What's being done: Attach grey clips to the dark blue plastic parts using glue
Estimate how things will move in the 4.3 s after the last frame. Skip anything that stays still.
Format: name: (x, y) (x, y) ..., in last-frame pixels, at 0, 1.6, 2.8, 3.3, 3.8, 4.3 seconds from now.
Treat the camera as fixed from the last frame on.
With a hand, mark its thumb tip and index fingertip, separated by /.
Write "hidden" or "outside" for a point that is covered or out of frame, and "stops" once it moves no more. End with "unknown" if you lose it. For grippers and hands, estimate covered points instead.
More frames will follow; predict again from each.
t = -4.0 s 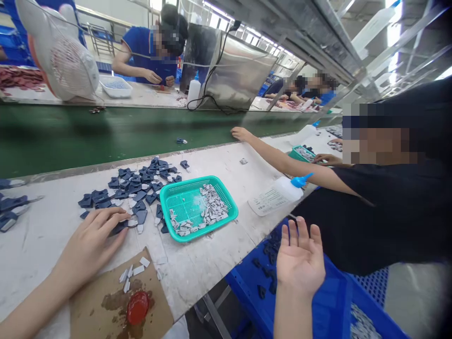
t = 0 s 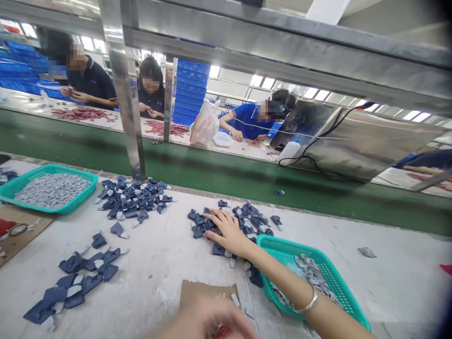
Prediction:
dark blue plastic part: (280, 192) (280, 192) (280, 192) (280, 192) (229, 182) (238, 192)
left hand: outside/(261, 317) (149, 282)/(146, 250) (198, 298)/(216, 288) (222, 201)/(224, 199) (226, 187)/(224, 182) (229, 193)/(227, 189)
right hand: (205, 230)/(203, 216) (139, 282)/(135, 250) (328, 327)/(317, 313) (298, 283)/(295, 292) (304, 282)/(297, 283) (300, 286)/(293, 288)

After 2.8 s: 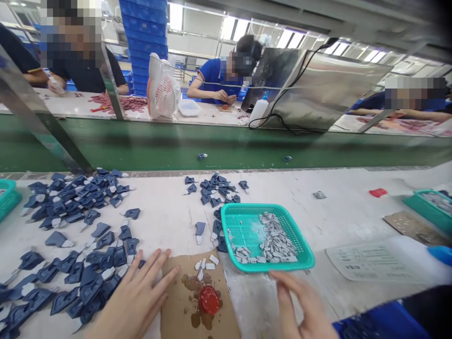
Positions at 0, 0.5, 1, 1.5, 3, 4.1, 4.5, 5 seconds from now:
dark blue plastic part: (203, 156) (203, 156) (189, 154) (188, 165) (161, 322) (173, 312) (174, 313) (164, 303)
small grey clip: hidden hidden hidden hidden (203, 301) (190, 312) (190, 314) hidden
left hand: (160, 283)/(179, 267) (180, 178)/(185, 175) (190, 161)/(189, 155) (186, 168)/(185, 164) (178, 321)/(179, 313) (188, 312)/(184, 306) (186, 315)/(182, 307) (181, 304)/(178, 297)
right hand: (278, 274)/(270, 264) (258, 239)/(256, 247) (263, 237)/(259, 238) (261, 241)/(255, 244) (209, 302)/(204, 308) (191, 311)/(188, 314) (190, 314)/(187, 305) (180, 287)/(172, 281)

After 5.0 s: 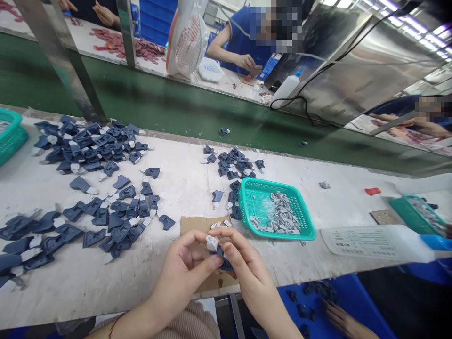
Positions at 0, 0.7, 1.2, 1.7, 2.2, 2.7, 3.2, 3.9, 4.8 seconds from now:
dark blue plastic part: (218, 250) (221, 227) (224, 115) (196, 112) (172, 112) stops
dark blue plastic part: (225, 132) (225, 132) (225, 132) (225, 132) (221, 112) (274, 141) (209, 243) (199, 256) (213, 259)
small grey clip: hidden hidden hidden hidden (264, 211) (267, 219) (233, 259) (229, 257) (222, 261)
left hand: (226, 253)/(218, 248) (231, 231)/(226, 225) (190, 143)/(186, 135) (181, 123)/(177, 119) (196, 123)/(192, 123) (211, 149)/(212, 151) (211, 234)/(214, 229) (201, 257)/(197, 250) (218, 264)/(213, 256)
right hand: (224, 239)/(209, 235) (241, 223)/(221, 217) (265, 218)/(258, 218) (264, 209)/(259, 215) (266, 212)/(261, 212) (271, 221)/(267, 222) (240, 259)/(236, 266) (235, 256)/(231, 264) (225, 261)/(224, 265)

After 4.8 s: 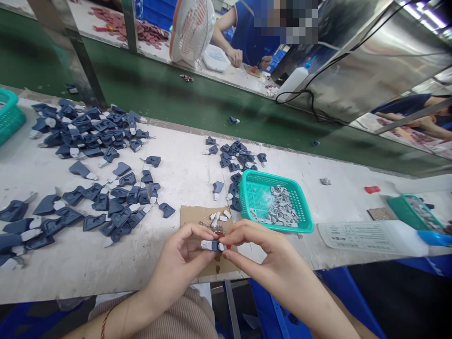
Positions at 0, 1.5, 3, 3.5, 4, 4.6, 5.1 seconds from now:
dark blue plastic part: (213, 246) (214, 242) (197, 164) (149, 96) (145, 93) (135, 85) (135, 85)
dark blue plastic part: (234, 120) (234, 120) (234, 120) (234, 120) (200, 78) (225, 143) (215, 197)
small grey clip: hidden hidden hidden hidden hidden (268, 245) (261, 253)
left hand: (218, 250)/(213, 242) (219, 250)/(214, 242) (199, 174)/(201, 165) (159, 99)/(154, 93) (165, 102)/(164, 100) (224, 143)/(218, 141) (238, 199)/(226, 194)

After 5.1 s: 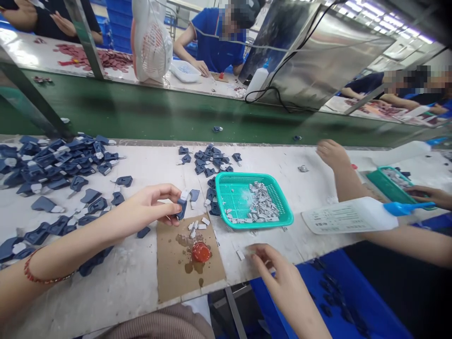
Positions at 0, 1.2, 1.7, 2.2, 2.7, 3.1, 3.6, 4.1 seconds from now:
dark blue plastic part: (181, 207) (171, 251) (166, 257) (170, 258) (173, 252) (169, 254) (168, 254) (172, 251)
small grey clip: (242, 254) (216, 258) (201, 253) (207, 248) (189, 252) (185, 255) (182, 257) hidden
left hand: (190, 207)/(183, 204) (178, 249)/(179, 240) (174, 256)/(179, 248) (178, 254)/(180, 250) (184, 252)/(185, 242) (182, 254)/(183, 244) (179, 255)/(180, 245) (182, 251)/(186, 247)
right hand: (253, 253)/(247, 253) (221, 257)/(219, 258) (203, 250)/(204, 257) (208, 247)/(210, 250) (191, 252)/(191, 254) (185, 253)/(184, 255) (182, 255)/(184, 253) (181, 238)/(177, 239)

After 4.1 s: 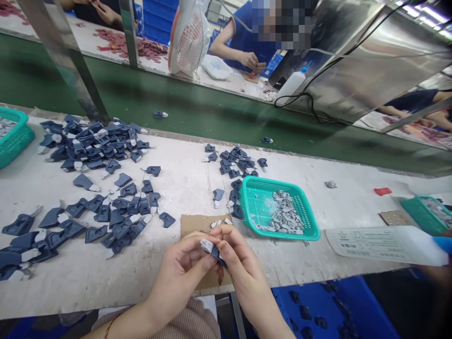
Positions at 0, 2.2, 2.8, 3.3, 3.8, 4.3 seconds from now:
dark blue plastic part: (213, 250) hidden (119, 103) hidden hidden hidden
dark blue plastic part: (267, 140) (267, 140) (285, 108) (282, 131) (241, 170) (222, 201)
right hand: (221, 238)/(211, 238) (357, 247)/(346, 227) (312, 227)/(302, 223) (294, 223)/(289, 227) (277, 261)/(269, 263) (275, 257)/(266, 253)

